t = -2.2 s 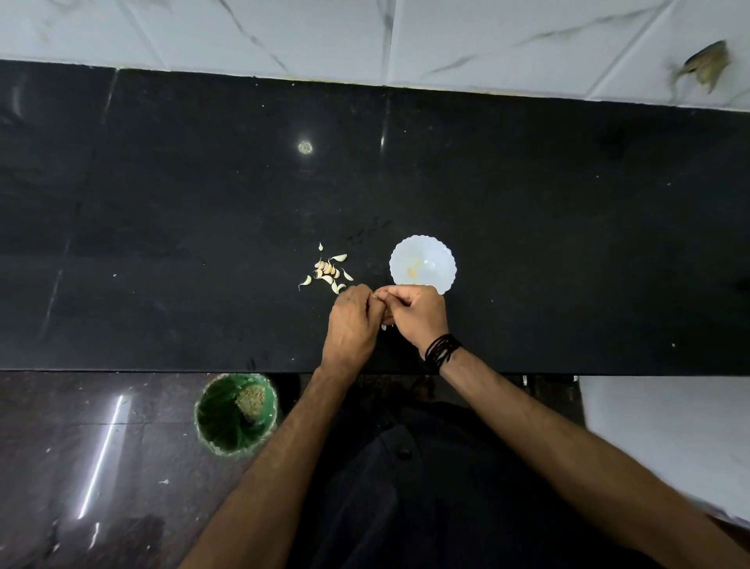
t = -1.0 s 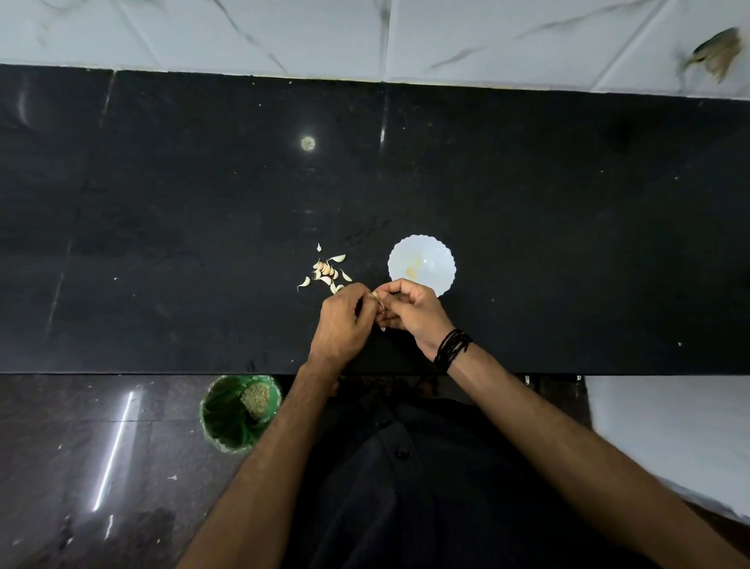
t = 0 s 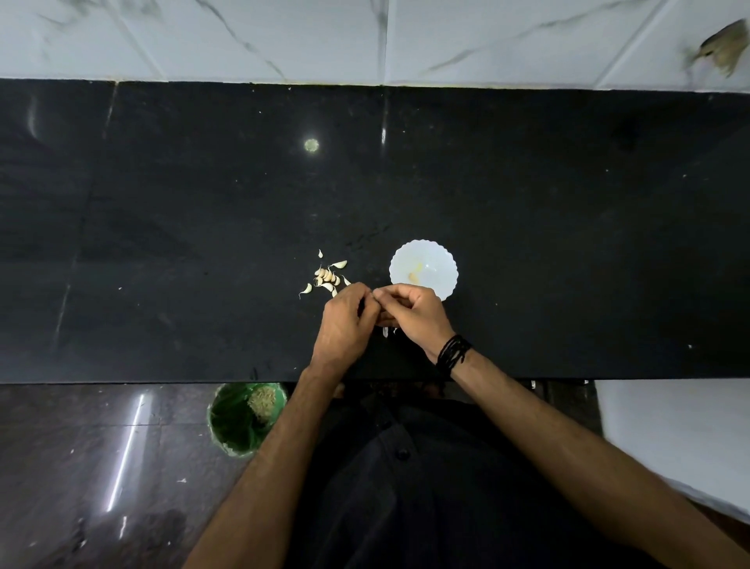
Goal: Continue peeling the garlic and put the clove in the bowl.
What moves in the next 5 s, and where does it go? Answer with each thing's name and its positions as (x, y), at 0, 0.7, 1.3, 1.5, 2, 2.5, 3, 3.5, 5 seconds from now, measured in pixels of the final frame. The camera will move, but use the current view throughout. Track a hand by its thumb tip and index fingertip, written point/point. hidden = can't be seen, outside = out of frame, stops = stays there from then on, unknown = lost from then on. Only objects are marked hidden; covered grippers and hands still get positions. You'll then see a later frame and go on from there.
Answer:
small garlic clove: (374, 294) (385, 296) (395, 295) (395, 297) (395, 299) (388, 297) (386, 302) (385, 304) (384, 292)
left hand: (371, 294)/(367, 310) (370, 302)/(374, 313) (374, 306)/(369, 322) (380, 310)/(376, 314) (386, 317)/(374, 311) (385, 299)/(386, 300) (376, 307)/(382, 320) (376, 312)/(386, 315) (378, 298)/(382, 301)
right hand: (376, 294)/(371, 298) (395, 288)/(384, 294) (406, 285)/(397, 288) (401, 289)/(394, 291) (401, 292)/(395, 294) (395, 298)/(390, 291) (394, 298)/(388, 295) (394, 301)/(387, 300) (388, 297)/(385, 288)

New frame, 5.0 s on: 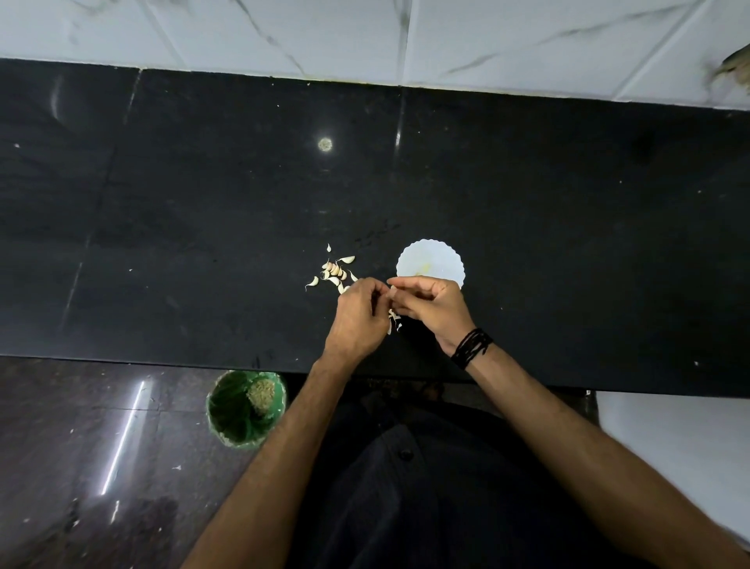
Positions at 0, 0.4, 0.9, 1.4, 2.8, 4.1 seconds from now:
right hand: (394, 293)/(391, 284) (401, 300)/(400, 290) (400, 301)/(393, 294) (401, 303)/(386, 301) (388, 292)/(387, 287) (408, 290)/(405, 287)

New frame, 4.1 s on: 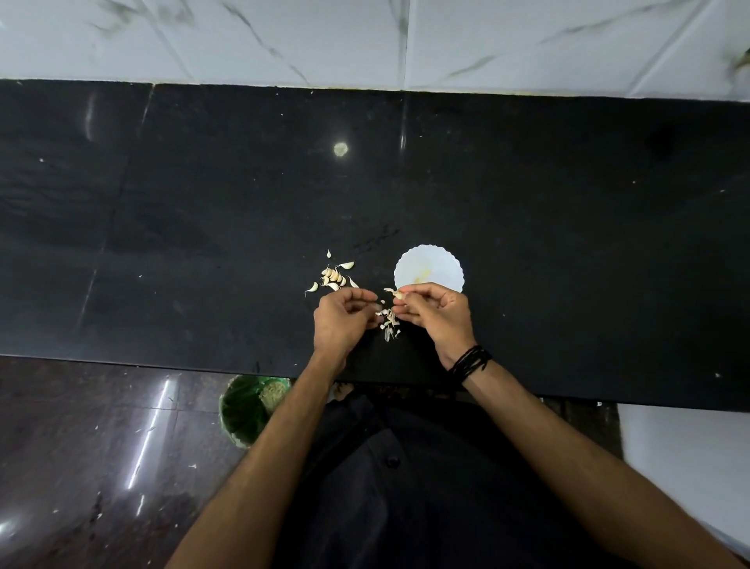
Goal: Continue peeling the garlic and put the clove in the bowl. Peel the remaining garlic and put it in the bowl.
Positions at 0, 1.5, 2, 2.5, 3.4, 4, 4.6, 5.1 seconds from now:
small garlic clove: (396, 294) (397, 301) (409, 296) (436, 275) hidden hidden hidden hidden
left hand: (375, 309)/(375, 302) (388, 297)/(389, 304) (380, 305)/(382, 301) (391, 300)/(387, 303) (347, 307)/(341, 301) (331, 297)/(320, 281) (329, 293)/(322, 283) (328, 294)/(324, 287)
right hand: (403, 297)/(400, 293) (397, 306)/(398, 301) (413, 298)/(412, 293) (442, 277)/(435, 274) (357, 262)/(348, 255) (371, 300)/(362, 284) (396, 324)/(378, 307) (377, 332)/(364, 295)

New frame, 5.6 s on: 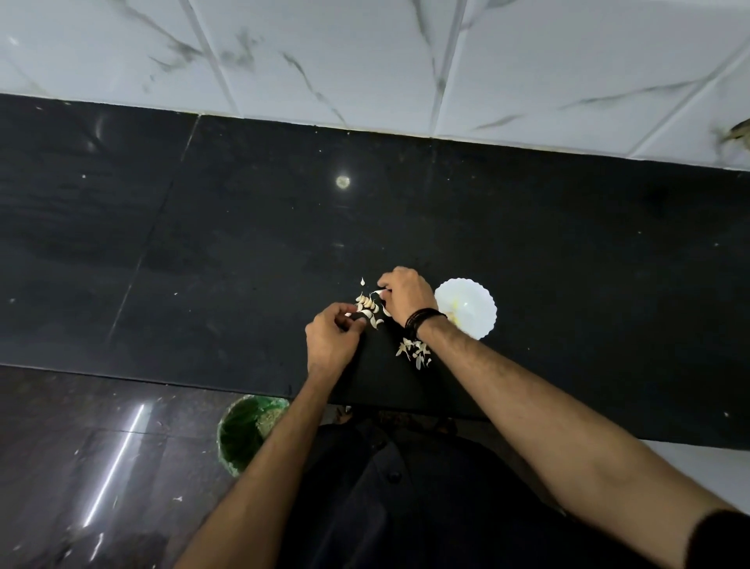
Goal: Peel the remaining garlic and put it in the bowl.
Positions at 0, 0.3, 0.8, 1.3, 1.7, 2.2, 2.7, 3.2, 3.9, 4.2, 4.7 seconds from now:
curved garlic clove: (381, 292) (379, 292) (390, 302) (411, 316) (415, 326) (418, 332) (418, 330) (420, 332) (419, 321) (423, 321) (429, 319)
left hand: (362, 317)/(357, 309) (368, 314)/(362, 311) (388, 301)/(386, 300) (412, 320)/(411, 318) (414, 331)/(422, 331) (414, 334)/(421, 337) (413, 330)/(414, 331) (420, 337)/(419, 328) (407, 318)/(411, 324) (411, 319)/(414, 325) (418, 324)/(417, 324)
right hand: (387, 293)/(382, 291) (392, 291)/(386, 294) (394, 303)/(391, 301) (419, 318)/(416, 315) (424, 327)/(420, 325) (421, 334)/(419, 330) (419, 335)/(420, 331) (432, 333)/(419, 330) (422, 325)/(420, 319) (428, 322)/(421, 317) (433, 321)/(425, 308)

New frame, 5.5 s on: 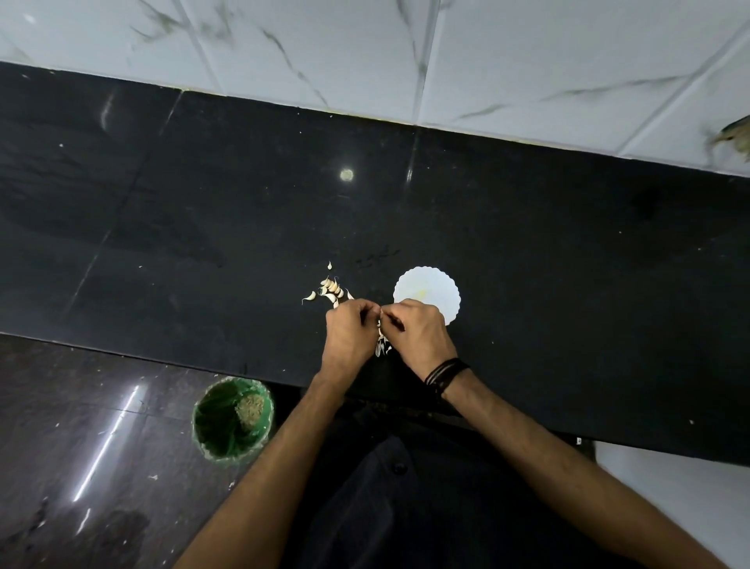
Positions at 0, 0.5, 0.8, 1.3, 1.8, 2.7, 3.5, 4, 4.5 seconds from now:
right hand: (386, 315)/(391, 329) (388, 314)/(383, 317) (391, 324)/(384, 324) (384, 319)/(379, 320) (388, 314)/(385, 308) (390, 316)/(383, 302) (388, 323)/(379, 322) (389, 322)/(378, 315) (376, 306)/(375, 302)

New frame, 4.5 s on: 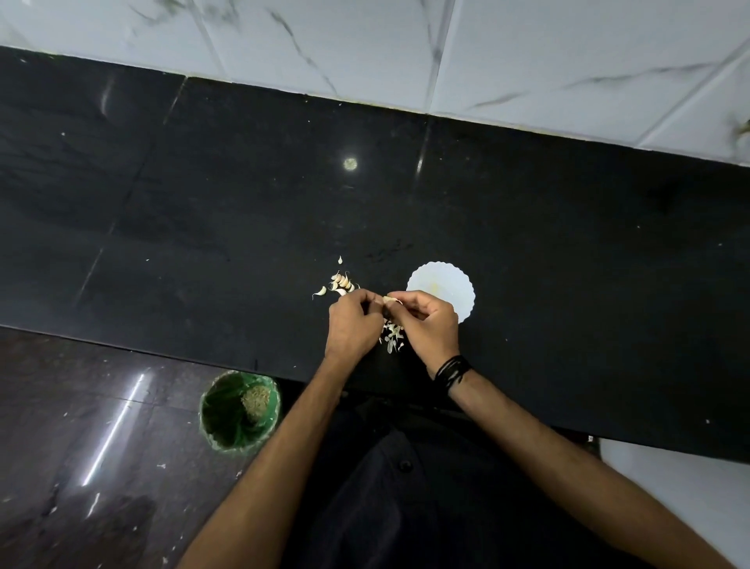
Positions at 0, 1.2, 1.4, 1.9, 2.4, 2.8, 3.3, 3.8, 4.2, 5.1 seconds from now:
right hand: (390, 302)/(389, 298) (397, 300)/(388, 299) (400, 299)/(389, 299) (401, 299)/(392, 296) (397, 298)/(392, 290) (394, 303)/(391, 290) (393, 313)/(401, 283) (399, 309)/(423, 270) (401, 307)/(425, 268) (397, 307)/(419, 265)

